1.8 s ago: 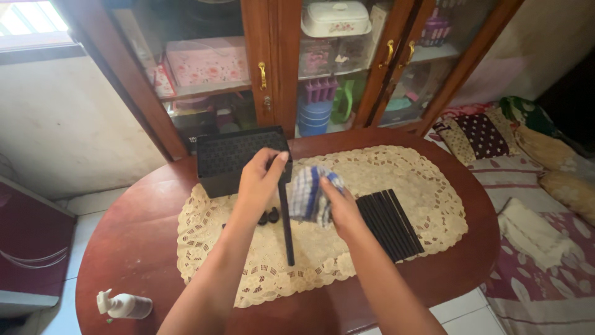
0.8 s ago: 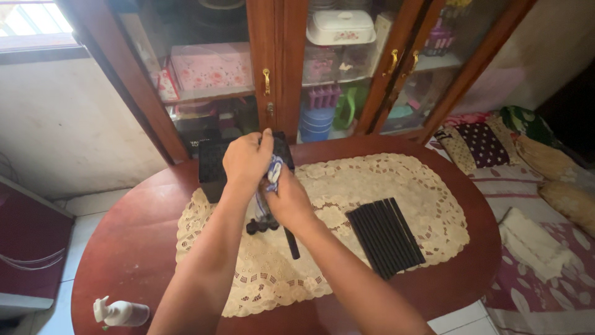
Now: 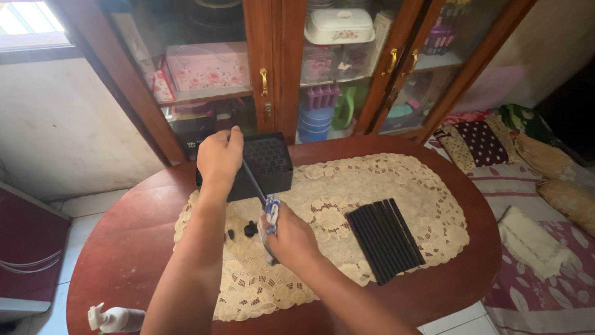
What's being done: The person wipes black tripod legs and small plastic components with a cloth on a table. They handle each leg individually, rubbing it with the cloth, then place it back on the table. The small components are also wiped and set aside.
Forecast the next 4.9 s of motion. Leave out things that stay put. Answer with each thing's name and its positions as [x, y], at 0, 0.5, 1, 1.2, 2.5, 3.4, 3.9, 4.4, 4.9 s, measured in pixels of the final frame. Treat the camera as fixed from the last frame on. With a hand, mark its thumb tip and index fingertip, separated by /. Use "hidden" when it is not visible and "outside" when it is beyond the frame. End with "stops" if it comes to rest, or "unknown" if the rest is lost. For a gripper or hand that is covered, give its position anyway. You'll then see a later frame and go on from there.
black tube leg: [260, 194] [261, 194] [253, 198] [256, 205] [269, 206] [263, 202] [259, 201] [243, 205] [282, 221]
blue and white checked cloth: [271, 221] [277, 234] [299, 263] [307, 229] [258, 189] [266, 213] [279, 236] [308, 251] [295, 198]
left hand: [235, 127]/[234, 136] [235, 129]/[233, 138] [228, 136]/[228, 151] [239, 139]/[236, 151] [258, 142]/[252, 156] [250, 148]/[244, 174] [233, 134]/[230, 161] [220, 138]/[221, 166] [271, 161]/[265, 180]
right hand: [265, 222]/[275, 211] [274, 233]/[282, 224] [291, 257]/[293, 252] [308, 213]/[304, 214] [244, 211]/[257, 170] [263, 223]/[270, 210] [276, 246]/[282, 234] [304, 247]/[314, 238] [296, 196]/[290, 188]

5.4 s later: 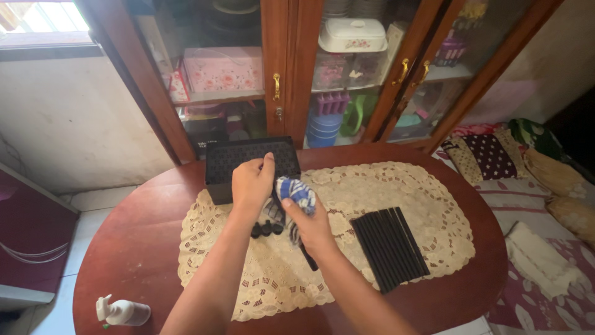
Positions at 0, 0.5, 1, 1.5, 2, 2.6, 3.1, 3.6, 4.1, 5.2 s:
black tube leg: [291, 219] [283, 212] [268, 205] [261, 202] [252, 205] [271, 189] [300, 207] [280, 244] [284, 213] [259, 201]
blue and white checked cloth: [293, 201] [276, 195] [271, 212] [280, 233] [287, 252] [294, 228] [307, 212] [295, 237] [307, 196] [271, 223]
left hand: [271, 154]/[268, 170] [262, 149]/[264, 165] [246, 144]/[245, 165] [231, 138]/[234, 163] [220, 141]/[224, 164] [211, 182]/[231, 195] [263, 193]/[271, 207] [289, 168]/[296, 186] [264, 144]/[268, 164] [237, 135]/[242, 159]
right hand: [286, 201]/[290, 189] [263, 198]/[273, 182] [263, 214]/[271, 199] [271, 234]/[279, 221] [282, 258]/[288, 244] [283, 228]/[289, 210] [298, 213]/[298, 205] [288, 239]/[280, 226] [303, 188]/[296, 186] [259, 223]/[266, 218]

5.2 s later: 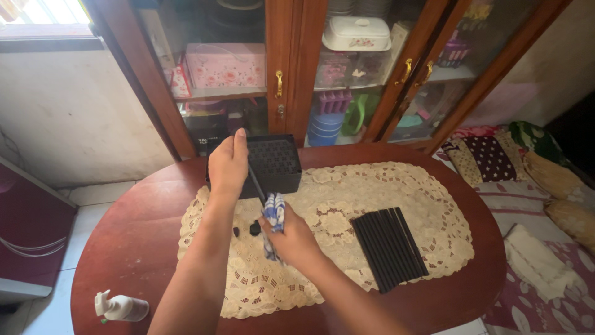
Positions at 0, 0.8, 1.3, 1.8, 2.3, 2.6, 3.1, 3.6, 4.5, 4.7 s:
black tube leg: [262, 198] [260, 196] [256, 202] [262, 207] [261, 201] [253, 197] [244, 189] [247, 192] [261, 208] [280, 228]
blue and white checked cloth: [273, 220] [289, 252] [317, 240] [291, 191] [262, 192] [258, 198] [264, 232] [273, 247] [314, 258] [315, 220]
left hand: [241, 131]/[245, 155] [234, 130]/[235, 152] [228, 128]/[235, 146] [239, 129]/[247, 155] [247, 128]/[242, 148] [235, 124]/[230, 152] [223, 122]/[218, 150] [228, 124]/[225, 151] [244, 142]/[248, 162] [270, 161]/[273, 179]
right hand: [261, 220]/[269, 215] [280, 254]/[287, 249] [310, 230]/[310, 230] [283, 181]/[280, 180] [249, 191]/[250, 176] [245, 199]/[249, 190] [251, 230]/[255, 225] [262, 246]/[266, 240] [303, 248]/[307, 254] [312, 208]/[307, 212]

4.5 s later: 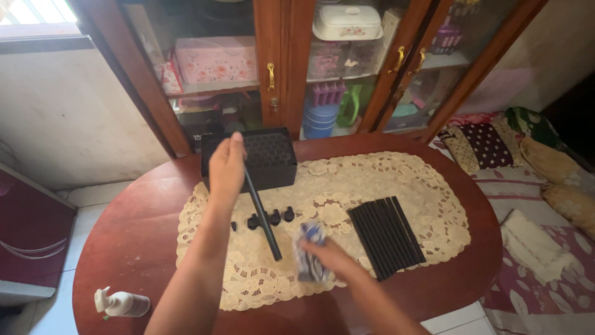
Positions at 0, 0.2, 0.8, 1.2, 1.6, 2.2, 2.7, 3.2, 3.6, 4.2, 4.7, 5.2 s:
black tube leg: [257, 202] [276, 221] [290, 218] [285, 218] [277, 209] [272, 199] [265, 194] [263, 195] [268, 203] [295, 227] [352, 243] [362, 247]
blue and white checked cloth: [311, 250] [312, 213] [285, 193] [281, 199] [282, 211] [293, 231] [298, 240] [314, 260] [317, 262] [319, 277] [362, 280] [367, 284]
left hand: [237, 136]/[243, 157] [264, 155]/[268, 173] [264, 156]/[265, 174] [268, 152]/[265, 169] [259, 141]/[259, 156] [245, 136]/[248, 153] [235, 131]/[240, 148] [223, 129]/[229, 153] [235, 139]/[240, 160] [270, 169]/[268, 191] [277, 251]/[268, 262] [276, 310]/[265, 318]
right hand: [300, 241]/[305, 247] [308, 200]/[303, 205] [277, 184]/[270, 184] [271, 194]/[269, 195] [269, 208]/[272, 205] [279, 228]/[284, 227] [286, 239]/[291, 236] [301, 259]/[306, 243] [304, 265]/[309, 243] [313, 281]/[317, 263] [358, 281]/[365, 273] [364, 286]/[373, 276]

